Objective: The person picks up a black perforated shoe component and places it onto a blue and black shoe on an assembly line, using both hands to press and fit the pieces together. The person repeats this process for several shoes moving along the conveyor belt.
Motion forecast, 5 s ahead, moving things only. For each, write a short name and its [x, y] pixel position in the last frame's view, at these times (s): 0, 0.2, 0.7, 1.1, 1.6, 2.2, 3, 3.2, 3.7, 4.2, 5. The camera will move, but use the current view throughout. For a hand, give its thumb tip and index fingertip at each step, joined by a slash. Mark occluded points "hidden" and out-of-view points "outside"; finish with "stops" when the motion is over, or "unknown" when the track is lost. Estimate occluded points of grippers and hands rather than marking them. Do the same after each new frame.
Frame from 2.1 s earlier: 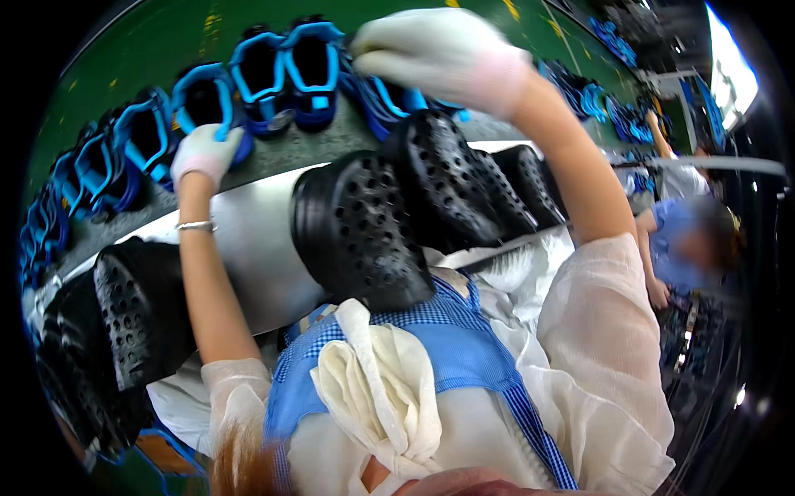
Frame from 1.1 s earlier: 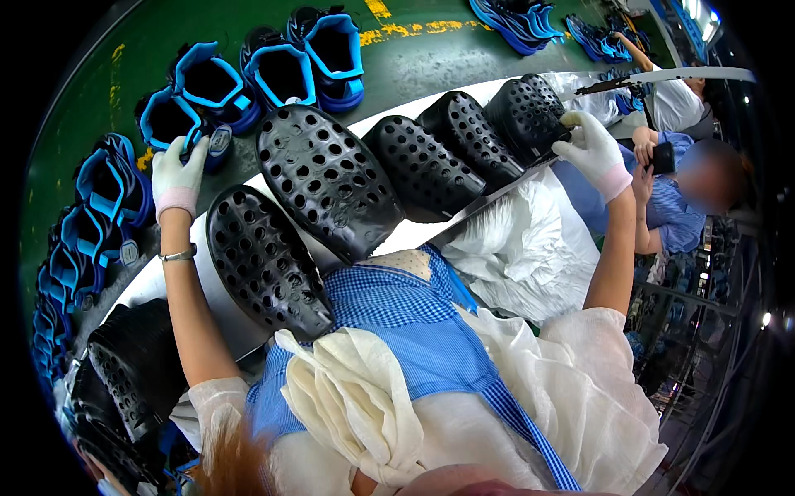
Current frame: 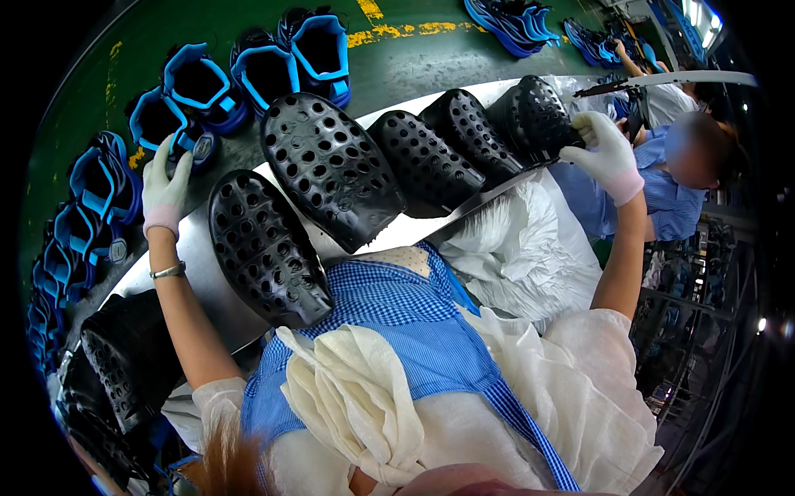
blue and black shoe: [165, 124] [151, 121] [151, 121] [151, 121] [150, 142] [155, 144] [136, 144] [116, 161] [106, 184] stops
blue and black shoe: [205, 87] [205, 87] [205, 87] [205, 87] [205, 87] [205, 87] [205, 87] [205, 87] [153, 104] [170, 134] [107, 167]
black perforated shoe insert: [544, 115] [530, 69] [134, 192] [160, 173] hidden hidden hidden hidden hidden hidden hidden
black perforated shoe insert: hidden hidden hidden hidden hidden hidden [541, 109] [541, 109] [549, 105] [552, 105] [157, 153]
left hand: [187, 157]/[173, 137] [171, 156]/[153, 136] [66, 209]/[90, 161] [106, 185]/[133, 162] [187, 148]/[181, 148] [200, 153]/[198, 160] [162, 165]/[151, 165] [123, 162]/[117, 146] [187, 137]/[175, 132] [208, 151]/[194, 147] [111, 161]/[144, 113]
right hand: [566, 151]/[575, 122] [556, 116]/[569, 78] [155, 192]/[134, 148] [155, 185]/[174, 141] [150, 135]/[165, 112] [166, 127]/[163, 128] [440, 16]/[437, 7] [570, 70]/[568, 64] [564, 130]/[571, 115] [560, 131]/[571, 116] [207, 174]/[176, 123]

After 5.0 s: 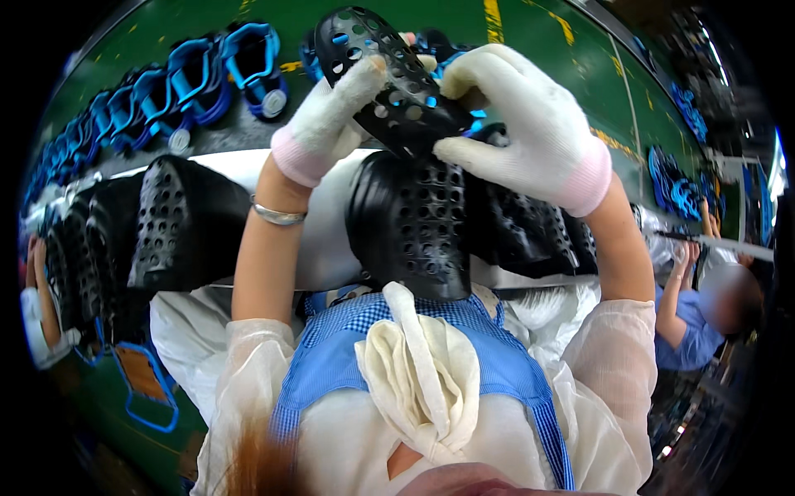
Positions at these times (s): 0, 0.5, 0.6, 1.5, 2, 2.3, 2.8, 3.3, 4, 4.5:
blue and black shoe: [313, 56] [313, 56] [313, 56] [323, 65] [319, 67] [277, 52] [247, 65] stops
blue and black shoe: [413, 105] [413, 105] [413, 105] [413, 105] [413, 105] [413, 105] [386, 76] [389, 66] [395, 68] [395, 68]
black perforated shoe insert: [388, 84] [354, 90] [359, 93] hidden hidden hidden hidden hidden hidden hidden
black perforated shoe insert: hidden hidden hidden hidden hidden hidden [629, 229] [624, 233] [643, 189] [384, 46]
left hand: [372, 55]/[403, 47] [334, 72]/[351, 70] [340, 76]/[356, 84] [374, 114]/[364, 115] [368, 114]/[354, 117] [313, 81]/[293, 63] [386, 114]/[384, 98] [387, 100]/[385, 83] [393, 88]/[383, 54] outside
right hand: [456, 139]/[461, 87] [372, 97]/[405, 88] [375, 89]/[406, 83] [353, 81]/[347, 75] [361, 67]/[366, 54] [546, 87]/[541, 63] [667, 227]/[671, 217] [619, 266]/[633, 248] [642, 235]/[661, 209] [417, 69]/[424, 39]

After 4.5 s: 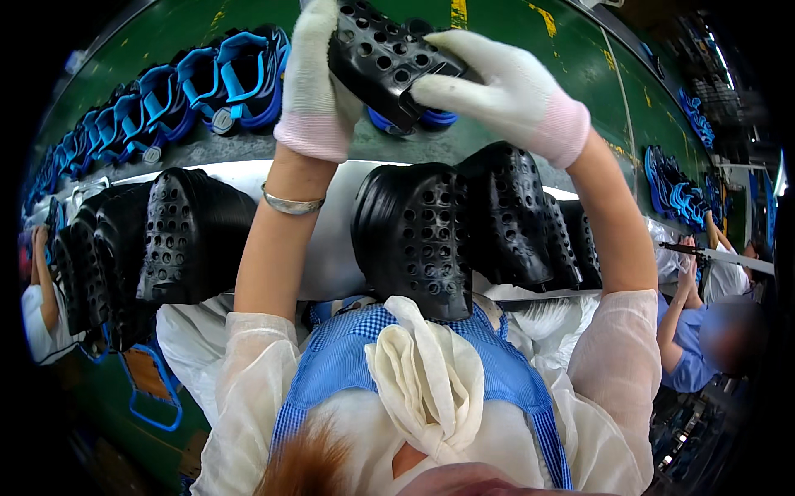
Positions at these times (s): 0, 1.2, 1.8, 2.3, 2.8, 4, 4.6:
blue and black shoe: [388, 120] [359, 65] [363, 65] [331, 56] [324, 57] [309, 68] [309, 68]
black perforated shoe insert: hidden hidden hidden [643, 240] [636, 241] [651, 169] [414, 90]
left hand: [315, 2]/outside [413, 117]/[401, 119] [413, 112]/[396, 116] [338, 93]/[331, 71] [327, 87]/[322, 72] [363, 68]/[354, 40] [400, 70]/[409, 62]
right hand: [420, 88]/[429, 53] [384, 79]/[393, 77] [387, 76]/[395, 66] [672, 220]/[679, 211] [638, 261]/[649, 251] [653, 207]/[669, 192] [463, 120]/[477, 94]

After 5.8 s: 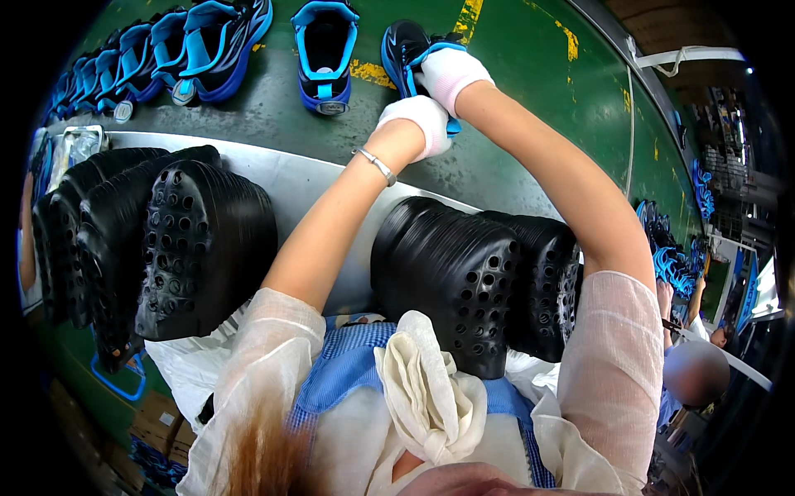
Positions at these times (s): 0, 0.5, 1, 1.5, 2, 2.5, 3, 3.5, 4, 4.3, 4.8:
blue and black shoe: [414, 60] [406, 69] [434, 111] [432, 122] stops
stack of black perforated shoe inserts: [544, 283] [544, 283] [544, 283] [546, 276] [524, 275] [516, 268] [509, 268] [511, 268] [516, 268] [516, 267] [522, 271]
left hand: [445, 132]/[431, 132] [442, 127]/[427, 130] [420, 128]/[414, 92] [399, 176]/[401, 158] [409, 177]/[409, 167] [414, 183]/[415, 174] [418, 185]/[417, 178] [423, 186]/[423, 180] [430, 187]/[430, 182] [431, 187]/[431, 182] [437, 189]/[437, 185]
right hand: [417, 82]/[427, 81] [430, 82]/[426, 75] [632, 231]/[625, 207] [572, 275]/[577, 250] [554, 282]/[549, 253] [518, 301]/[521, 279] [514, 294]/[515, 273] stops

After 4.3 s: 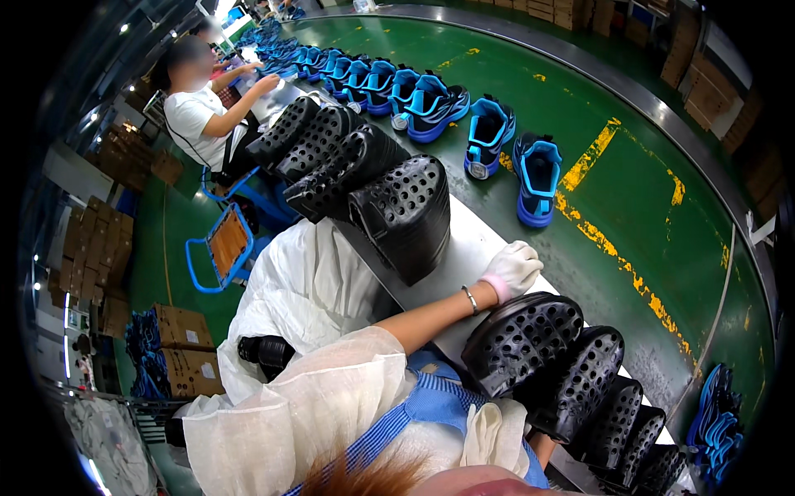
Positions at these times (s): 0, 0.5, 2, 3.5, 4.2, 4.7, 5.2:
stack of black perforated shoe inserts: [580, 381] [584, 387] [592, 393] [532, 373] [545, 382] [552, 386] [556, 389]
left hand: [537, 271]/[539, 268] [541, 275]/[542, 273] [550, 282]/[551, 280] [512, 261]/[518, 257] [526, 271]/[530, 266] [530, 274]/[534, 269] [533, 277]/[537, 271]
right hand: [571, 405]/[577, 388] [572, 405]/[577, 387] [574, 397]/[575, 380] [577, 373]/[576, 353] [584, 379]/[582, 359] [589, 382]/[586, 363] [593, 385]/[590, 366]

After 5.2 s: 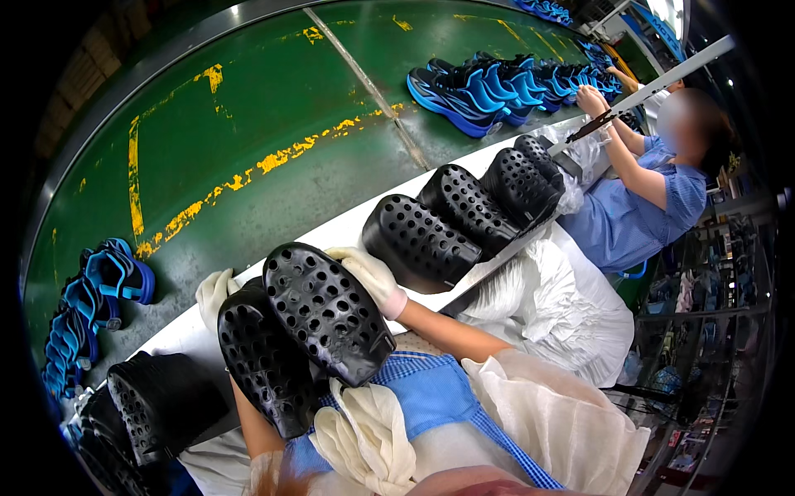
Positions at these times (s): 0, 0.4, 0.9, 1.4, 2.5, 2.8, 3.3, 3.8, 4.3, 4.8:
pair of blue and black shoes: [460, 98] [460, 98] [460, 98] [460, 102] [296, 152] stops
black perforated shoe insert: [537, 159] [537, 159] [537, 159] [537, 159] [537, 159] [537, 159] [551, 157] [570, 153] [266, 162] [243, 178]
stack of black perforated shoe inserts: [327, 311] [333, 307] [388, 278] stops
left hand: [229, 281]/[227, 273] [233, 278]/[232, 270] [236, 278]/[234, 270] [240, 277]/[238, 269] [252, 266]/[251, 257] [260, 266]/[256, 256] [285, 259]/[267, 255] [248, 241]/[249, 233] [216, 138]/[252, 113] [201, 162]/[220, 155]
right hand: [347, 262]/[329, 257] [375, 262]/[353, 245] [477, 169]/[464, 151] [481, 102]/[493, 96] [404, 111]/[399, 105] [573, 167]/[568, 152] [572, 185]/[567, 164] [595, 176]/[595, 161] [336, 155]/[315, 123] [268, 186]/[295, 162]

